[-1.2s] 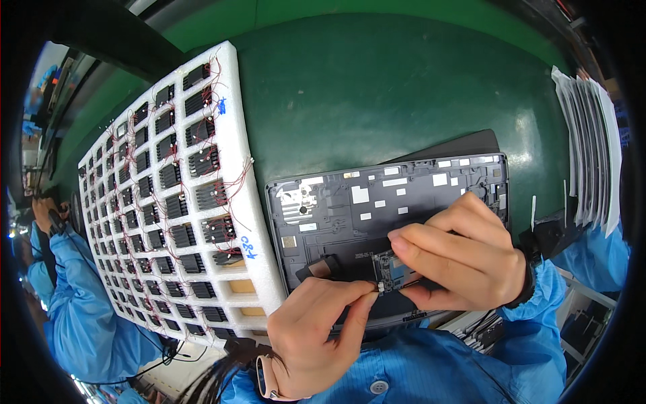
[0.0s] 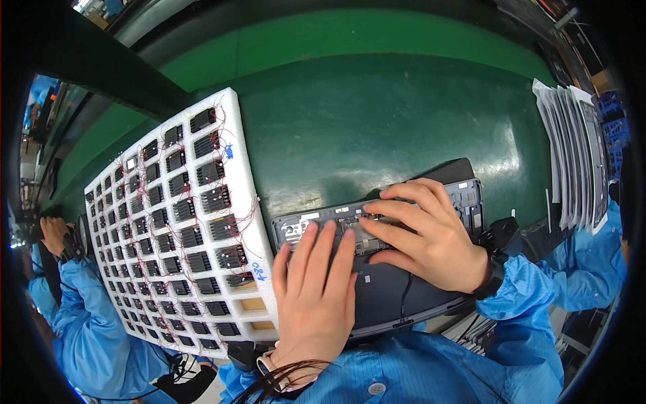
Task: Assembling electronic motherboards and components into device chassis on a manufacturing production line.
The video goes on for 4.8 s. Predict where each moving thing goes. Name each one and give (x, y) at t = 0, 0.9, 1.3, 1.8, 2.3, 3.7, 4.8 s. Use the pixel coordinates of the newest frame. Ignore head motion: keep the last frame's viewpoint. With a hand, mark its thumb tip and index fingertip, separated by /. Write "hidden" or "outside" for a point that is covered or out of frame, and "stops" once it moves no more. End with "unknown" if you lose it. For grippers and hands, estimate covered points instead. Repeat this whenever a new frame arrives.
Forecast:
motherboard with silver shield: (378, 232) (396, 225) (398, 225) (397, 224) (398, 224) (389, 228) (389, 228)
left hand: (349, 276)/(344, 232) (359, 287)/(374, 239) (371, 288)/(387, 239) (377, 284)/(389, 237) (379, 285)/(387, 237) (340, 292)/(317, 244) (356, 282)/(347, 232)
right hand: (383, 259)/(372, 223) (446, 255)/(445, 229) (448, 248)/(455, 241) (450, 247)/(455, 242) (449, 257)/(443, 235) (435, 256)/(442, 211) (422, 264)/(422, 216)

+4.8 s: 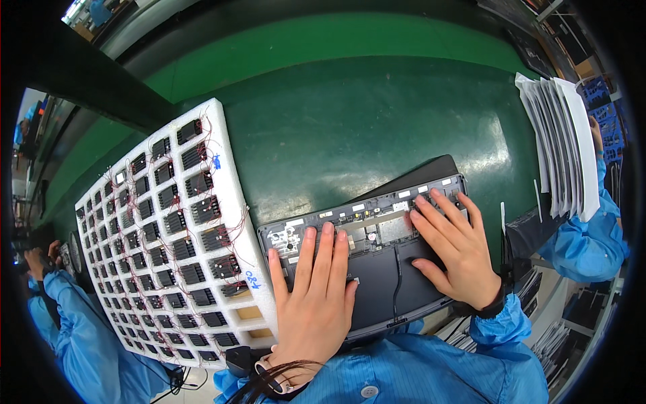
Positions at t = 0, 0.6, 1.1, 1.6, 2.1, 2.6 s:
dark gray device chassis: (369, 263) (369, 263) (369, 263) (369, 263) (376, 260) (393, 222)
motherboard with silver shield: (380, 230) (380, 230) (380, 230) (380, 230) (378, 231) (383, 181)
left hand: (351, 285)/(338, 236) (362, 288)/(356, 235) (364, 285)/(366, 236) (360, 287)/(355, 238) (324, 324)/(295, 286) (291, 334)/(266, 301)
right hand: (416, 263)/(412, 215) (407, 274)/(407, 218) (410, 273)/(413, 216) (432, 257)/(431, 215) (480, 232)/(472, 212) (468, 169)/(457, 173)

